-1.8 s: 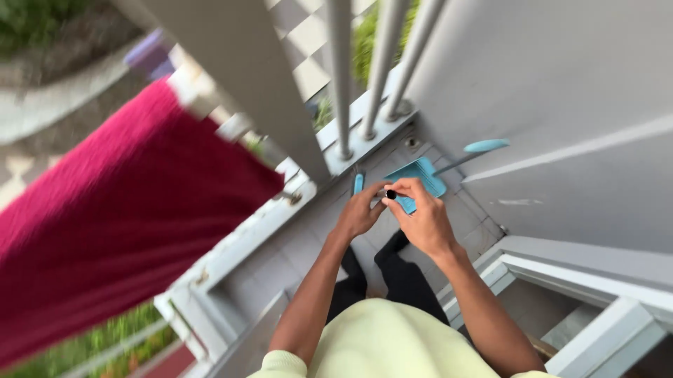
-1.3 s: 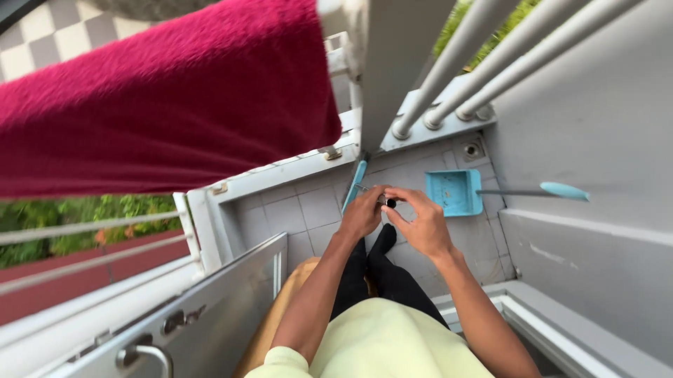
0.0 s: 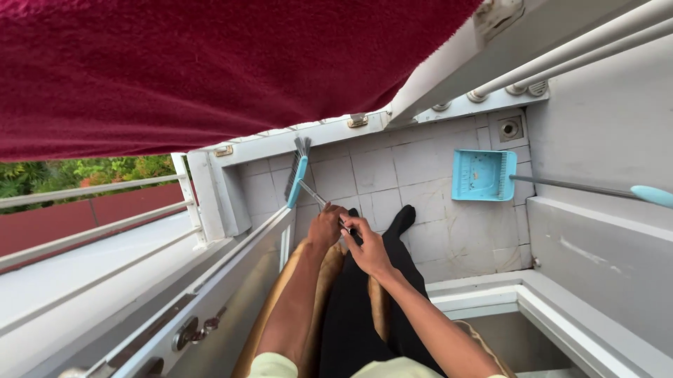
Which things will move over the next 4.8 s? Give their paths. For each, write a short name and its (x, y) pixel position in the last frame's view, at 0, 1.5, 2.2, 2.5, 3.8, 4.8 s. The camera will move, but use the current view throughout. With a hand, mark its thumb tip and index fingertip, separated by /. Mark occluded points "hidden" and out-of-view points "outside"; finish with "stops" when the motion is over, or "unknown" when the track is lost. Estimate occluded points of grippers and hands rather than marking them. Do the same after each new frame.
blue broom with metal handle: (300, 182) (399, 171) (377, 159) (344, 167) (383, 158) (481, 152)
left hand: (341, 225)/(345, 214) (437, 204)/(449, 182) (410, 198)/(422, 189) (363, 206)/(372, 197) (406, 200)/(410, 184) (483, 208)/(501, 195)
right hand: (343, 232)/(346, 224) (443, 208)/(442, 202) (433, 209)/(431, 198) (384, 218)/(374, 201) (425, 198)/(422, 178) (524, 220)/(524, 199)

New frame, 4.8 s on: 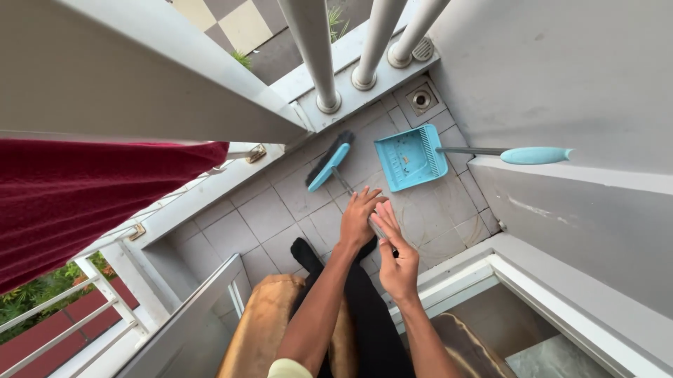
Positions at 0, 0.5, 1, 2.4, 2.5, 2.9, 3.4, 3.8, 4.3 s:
blue broom with metal handle: (331, 168) (300, 173) (314, 183) (378, 186) (374, 183) (302, 192) (305, 178) (356, 176) (314, 183)
left hand: (374, 218)/(385, 198) (342, 212)/(349, 199) (358, 230)/(369, 214) (424, 228)/(432, 211) (419, 225)/(431, 208) (360, 221)/(367, 203) (362, 217)/(365, 199) (408, 223)/(417, 199) (381, 218)/(393, 196)
right hand: (384, 239)/(373, 216) (348, 229)/(337, 206) (365, 244)/(360, 216) (446, 250)/(436, 218) (448, 248)/(440, 214) (379, 233)/(365, 214) (366, 227)/(349, 210) (420, 236)/(405, 215) (402, 229)/(395, 207)

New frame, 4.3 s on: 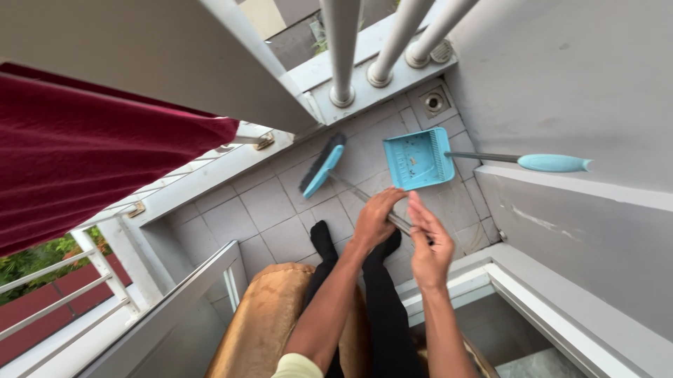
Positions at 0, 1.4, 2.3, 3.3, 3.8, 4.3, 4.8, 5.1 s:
blue broom with metal handle: (327, 172) (362, 164) (339, 173) (342, 175) (333, 174) (399, 155) (291, 192) (273, 201)
left hand: (390, 215)/(404, 193) (408, 208)/(416, 193) (383, 210)/(388, 197) (393, 202)/(402, 189) (367, 204)/(371, 187) (415, 199)/(420, 186) (341, 219)/(349, 203) (321, 224)/(324, 213)
right hand: (414, 226)/(409, 203) (423, 232)/(424, 204) (393, 229)/(385, 205) (422, 214)/(428, 193) (384, 221)/(370, 193) (417, 226)/(402, 200) (365, 239)/(350, 217) (327, 244)/(308, 230)

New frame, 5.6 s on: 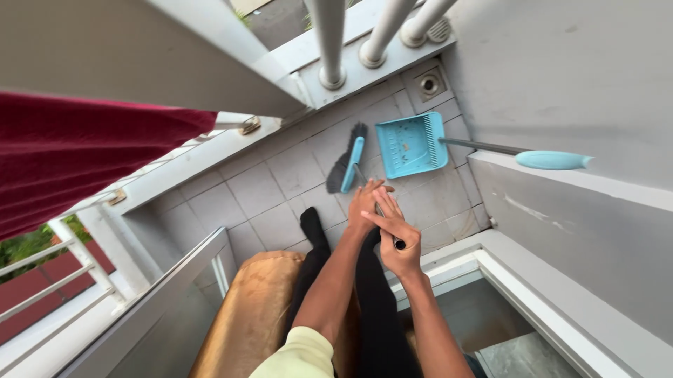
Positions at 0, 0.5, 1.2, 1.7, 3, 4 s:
blue broom with metal handle: (353, 164) (359, 166) (201, 220) (136, 257) (275, 193) (258, 191)
left hand: (390, 202)/(392, 190) (405, 199)/(404, 181) (268, 224)/(266, 210) (213, 242)/(203, 229) (324, 212)/(324, 204) (310, 219)/(313, 208)
right hand: (380, 222)/(363, 213) (411, 234)/(397, 219) (253, 264)/(214, 256) (163, 292)/(128, 293) (290, 249)/(266, 247) (315, 241)/(292, 230)

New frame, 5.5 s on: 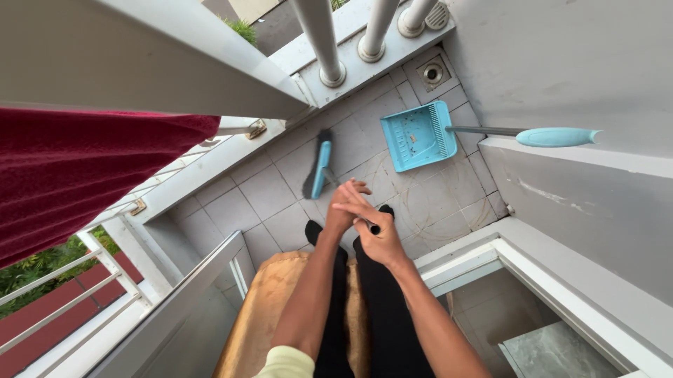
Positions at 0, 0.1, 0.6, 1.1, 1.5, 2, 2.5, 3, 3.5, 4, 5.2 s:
blue broom with metal handle: (322, 169) (340, 167) (380, 158) (330, 170) (308, 161) (372, 145) (323, 168) (343, 166) (390, 138) (384, 145) (400, 142)
left hand: (368, 204)/(368, 194) (383, 205)/(384, 194) (417, 184)/(416, 170) (374, 193)/(383, 179) (355, 200)/(366, 176) (414, 196)/(420, 172) (378, 206)/(386, 197) (380, 216)/(382, 200) (396, 187)/(407, 179) (384, 194)/(402, 187) (401, 194)/(409, 186)
right hand: (357, 221)/(336, 206) (371, 222)/(350, 205) (434, 212)/(435, 182) (405, 205)/(407, 176) (375, 214)/(369, 182) (412, 212)/(398, 190) (395, 229)/(394, 208) (377, 225)/(368, 205) (389, 209)/(372, 195) (381, 237)/(362, 226) (386, 233)/(365, 227)

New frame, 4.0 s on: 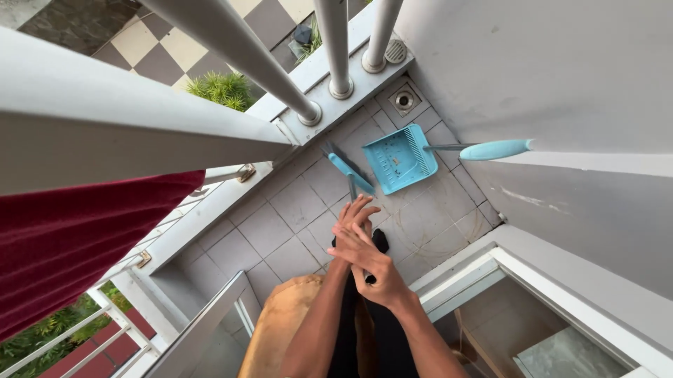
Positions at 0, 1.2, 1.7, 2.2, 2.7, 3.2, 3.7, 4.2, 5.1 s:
blue broom with metal handle: (350, 174) (365, 170) (301, 220) (274, 237) (289, 235) (311, 217) (256, 237) (300, 212) (280, 242)
left hand: (363, 218)/(378, 210) (379, 216)/(386, 208) (359, 259)/(352, 235) (350, 254)/(350, 236) (364, 237)/(359, 225) (370, 228)/(358, 216) (330, 243)/(328, 231) (359, 222)/(356, 217) (335, 240)/(331, 226)
right hand: (353, 259)/(330, 251) (359, 255)/(337, 252) (334, 273)/(320, 255) (336, 262)/(317, 244) (360, 247)/(340, 239) (363, 252)/(340, 248) (331, 258)/(311, 256) (339, 248)/(317, 251) (327, 259)/(309, 262)

